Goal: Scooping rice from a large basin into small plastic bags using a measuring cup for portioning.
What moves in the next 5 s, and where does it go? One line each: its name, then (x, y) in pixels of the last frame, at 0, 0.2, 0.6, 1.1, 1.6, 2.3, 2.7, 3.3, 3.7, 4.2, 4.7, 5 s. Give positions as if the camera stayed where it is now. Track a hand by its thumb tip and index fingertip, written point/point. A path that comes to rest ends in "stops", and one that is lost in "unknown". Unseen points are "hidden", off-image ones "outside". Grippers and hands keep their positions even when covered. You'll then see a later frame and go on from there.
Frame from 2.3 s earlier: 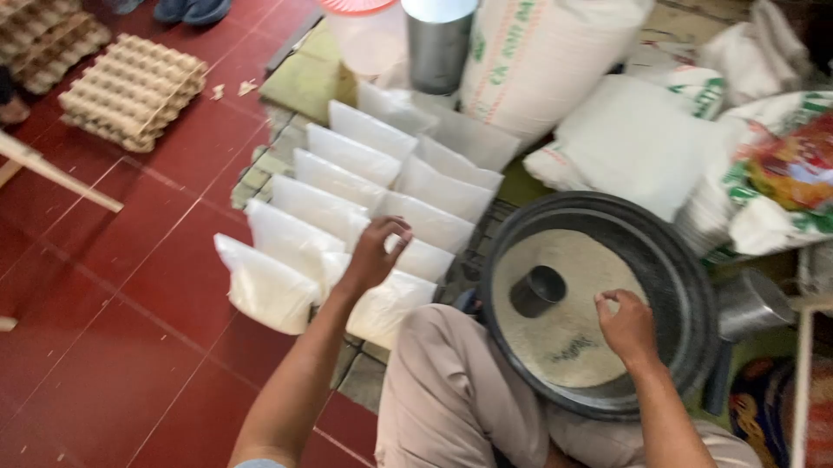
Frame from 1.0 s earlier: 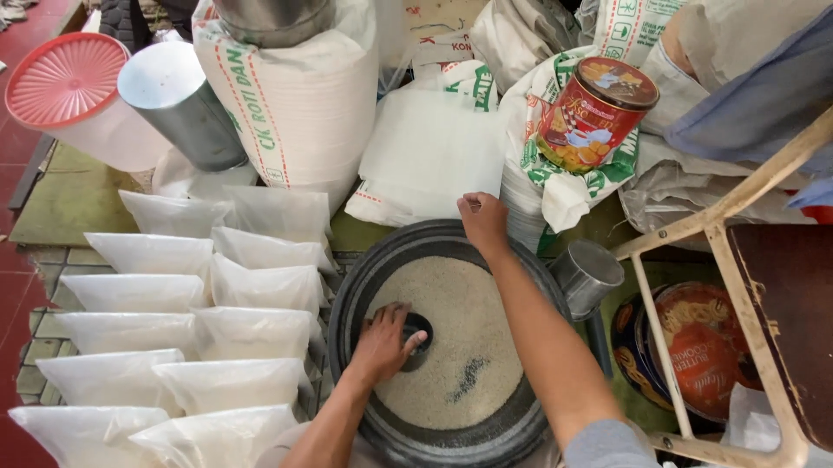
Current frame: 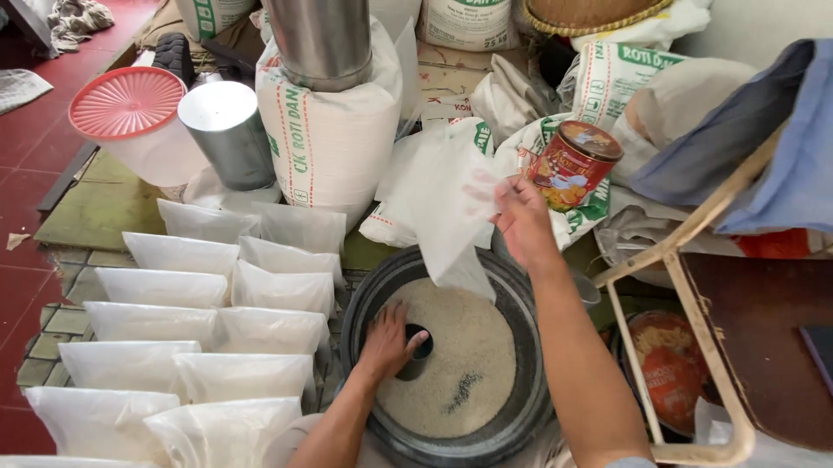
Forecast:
translucent empty plastic bag: (449, 208) (500, 239) (482, 320) (434, 367) (443, 334) (464, 377) outside outside outside stops
translucent empty plastic bag: hidden (441, 188) (441, 188) (441, 188) (441, 188) (441, 188) (441, 188) (441, 188) (441, 188) (441, 188) (469, 152) (472, 164)
left hand: (426, 331)/(405, 305) (420, 325)/(405, 297) (407, 334)/(410, 330) (352, 333)/(350, 347) (319, 306)/(326, 314) (336, 291)/(340, 306) (358, 328)/(360, 333) (387, 347)/(385, 341) (395, 350)/(390, 344) stops
right hand: (492, 179)/(496, 185) (581, 205)/(561, 193) (580, 293)/(564, 283) (531, 363)/(542, 352) (554, 399)/(550, 361) (579, 351)/(567, 355) outside outside (723, 429)/(786, 458) (478, 225)/(493, 227) (486, 179)/(490, 179) (508, 163)/(513, 158)

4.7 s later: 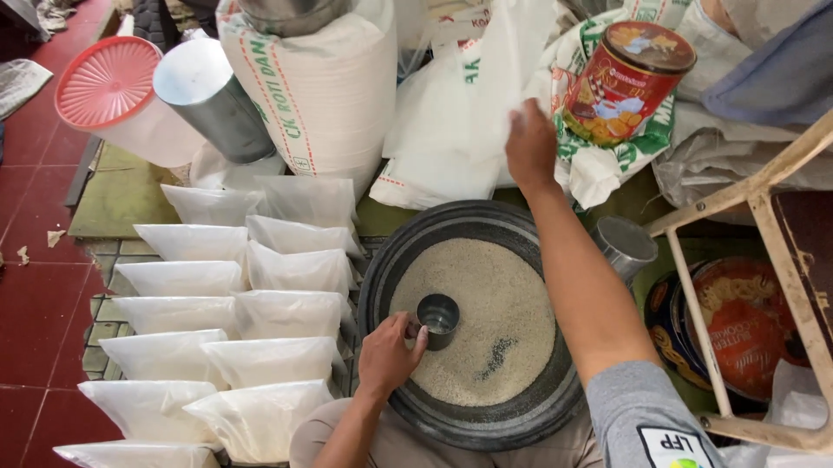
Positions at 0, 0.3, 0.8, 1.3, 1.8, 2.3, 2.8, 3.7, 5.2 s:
translucent empty plastic bag: (488, 85) (491, 103) (500, 127) (460, 265) (487, 289) (484, 296) (491, 278) (504, 322) (469, 200)
left hand: (422, 327)/(412, 323) (421, 329)/(411, 326) (427, 337)/(414, 332) (413, 312)/(394, 277) (415, 340)/(421, 376) (456, 332)/(451, 331) (339, 296)/(343, 299) (364, 292)/(358, 270) (376, 224)/(370, 230)
right hand: (512, 119)/(517, 118) (539, 98)/(546, 89) (575, 123)/(569, 128) (532, 316)/(537, 304) (550, 318)/(556, 303) (543, 340)/(529, 338) (648, 325)/(628, 323) (652, 328)/(631, 329) (597, 246)/(592, 244)

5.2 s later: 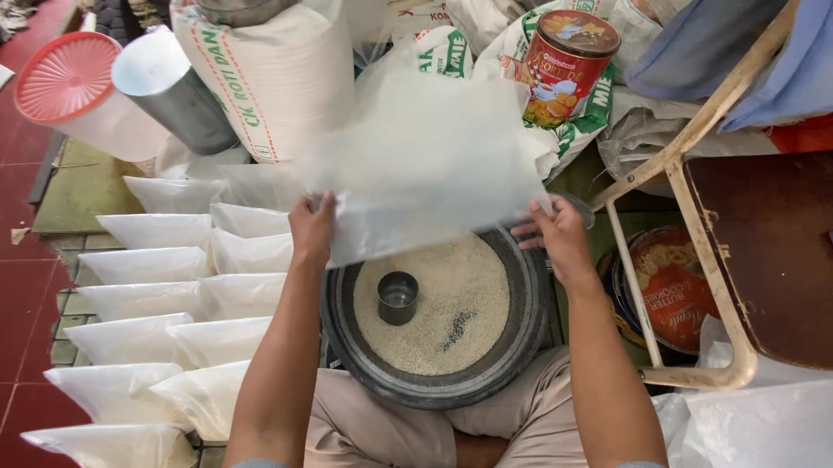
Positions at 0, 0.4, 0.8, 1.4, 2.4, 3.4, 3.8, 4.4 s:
translucent empty plastic bag: (423, 169) (400, 135) stops
small dark metal measuring cup: (397, 298) (397, 298) (397, 298) (397, 298) (397, 298) (397, 298) (397, 298) (370, 275)
large steel measuring cup: (573, 213) (573, 213) (564, 206) (435, 266) (426, 239) (431, 236) (426, 241) (426, 241)
green and white enamel mug: hidden hidden hidden (543, 236) (543, 236) (552, 233) (585, 229) (468, 290)
left hand: (333, 195)/(328, 202) (334, 161)/(315, 171) (326, 186)/(298, 188) (430, 326)/(391, 250) (429, 264)/(414, 208) (435, 260)/(422, 206) (434, 284)/(401, 223) (381, 295)/(375, 252)
right hand: (535, 200)/(533, 200) (534, 222)/(591, 201) (534, 208)/(601, 186) (478, 237)/(456, 245) (543, 256)/(561, 265) (548, 258)/(541, 281) (586, 260)/(570, 290) (468, 317)/(492, 305)

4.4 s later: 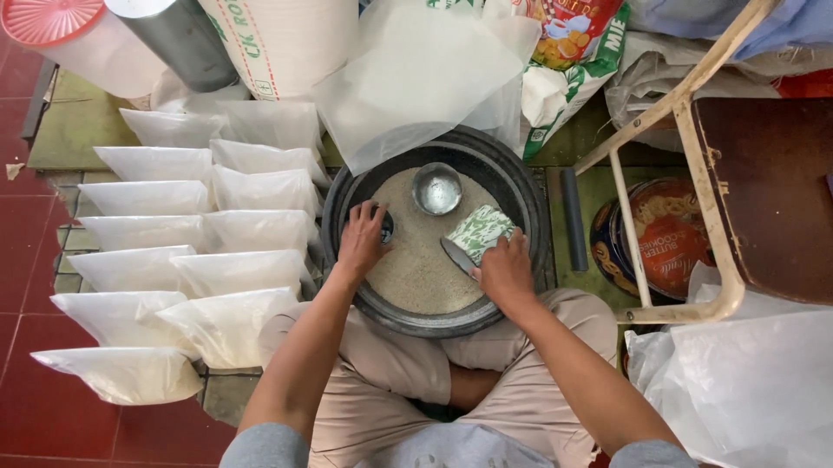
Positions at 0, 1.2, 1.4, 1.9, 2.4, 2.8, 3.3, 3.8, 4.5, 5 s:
small dark metal measuring cup: (379, 227) (398, 223) (398, 223) (398, 223) (398, 223) (398, 223) (398, 223) (398, 223) (404, 215) (379, 240)
green and white enamel mug: (478, 238) (462, 232) (452, 246) (427, 269) (441, 260) (464, 244) (442, 271) (439, 271) (444, 253) (444, 249)
left hand: (388, 248)/(384, 206) (402, 265)/(384, 250) (409, 268)/(386, 258) (401, 284)/(401, 284) (392, 254)/(391, 259) (397, 275)/(390, 258) (410, 277)/(398, 277) (414, 262)/(409, 262) (412, 236)/(407, 202) (398, 258)/(374, 242)
right hand: (472, 270)/(496, 260) (458, 270)/(469, 214) (445, 284)/(462, 228) (414, 299)/(439, 251) (440, 260)/(474, 229) (468, 277)/(465, 225) (419, 287)/(454, 257) (443, 259)/(466, 244) (452, 267)/(468, 281) (452, 263)/(467, 287)

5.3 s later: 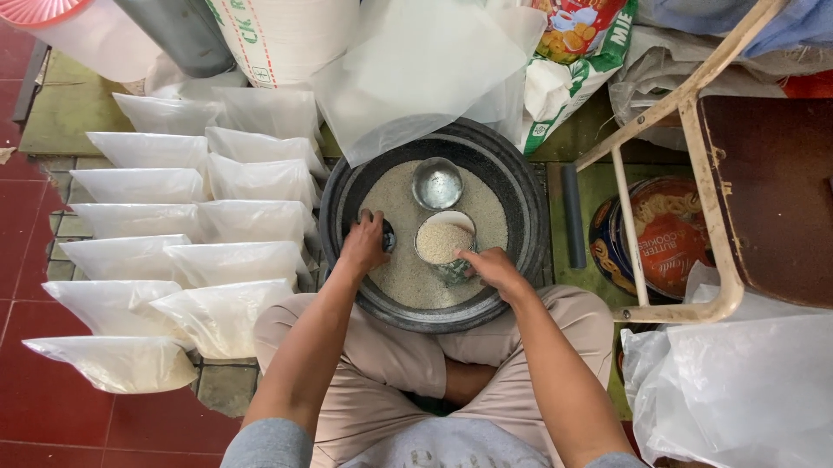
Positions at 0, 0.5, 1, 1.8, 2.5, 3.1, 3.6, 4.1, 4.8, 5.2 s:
small dark metal measuring cup: (381, 237) (397, 250) (399, 249) (401, 248) (401, 245) (399, 244) (400, 242) stops
green and white enamel mug: (446, 244) (458, 246) (460, 210) (435, 199) (425, 191) (416, 189) (418, 181) (481, 224) (444, 254) (440, 270)
left hand: (386, 257)/(376, 216) (398, 274)/(395, 227) (401, 275)/(397, 225) (404, 274)/(395, 226) (404, 269)/(393, 221) (403, 268)/(392, 221) (402, 267)/(394, 222) (398, 267)/(395, 221) (395, 263)/(383, 218) (395, 267)/(385, 217)
right hand: (455, 249)/(465, 273) (466, 269)/(499, 280) (454, 253)/(484, 255) (434, 247)/(456, 243) (429, 240)/(449, 236) (428, 239)/(448, 237) (429, 232)/(450, 232) (479, 265)/(498, 252) (455, 291)/(464, 276) (448, 306)/(462, 289)

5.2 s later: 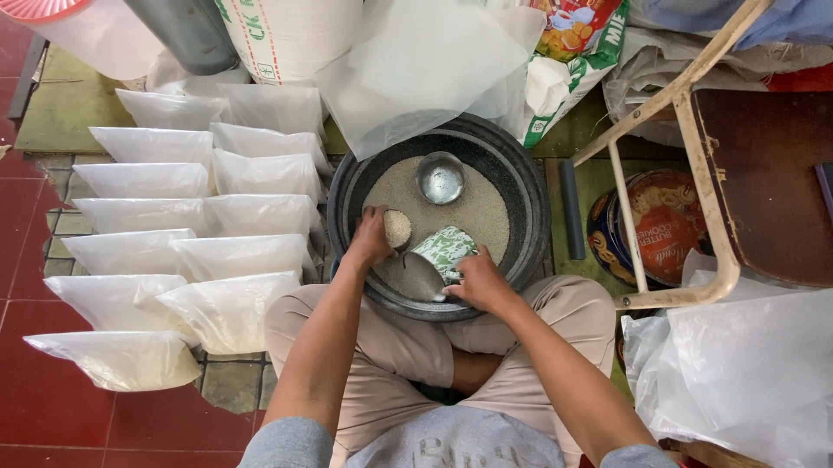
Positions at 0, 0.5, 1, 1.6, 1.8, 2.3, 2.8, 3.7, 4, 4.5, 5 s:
green and white enamel mug: (440, 259) (444, 213) (415, 182) (400, 168) (401, 162) (441, 153) (532, 152) (552, 175) (534, 176) stops
short dark gray pipe: (571, 209) (571, 209) (571, 209) (571, 209) (571, 209) (571, 209) (571, 209) (571, 209) (571, 209) (584, 181) (576, 184)
left hand: (396, 258)/(384, 209) (396, 259)/(385, 211) (399, 257)/(385, 211) (398, 256)/(384, 213) (397, 255)/(383, 212) (401, 258)/(384, 209) (396, 251)/(387, 208) (401, 242)/(388, 208) (403, 240)/(388, 208) (400, 245)/(387, 207) (392, 252)/(385, 204)
right hand: (449, 294)/(461, 277) (450, 259)/(470, 252) (428, 231)/(440, 218) (421, 220)/(435, 209) (420, 215)/(436, 207) (436, 203)/(463, 202) (549, 178)/(551, 201) (560, 195)/(547, 216) (533, 198)/(526, 222) (562, 226)/(578, 219) (554, 227)/(565, 233)

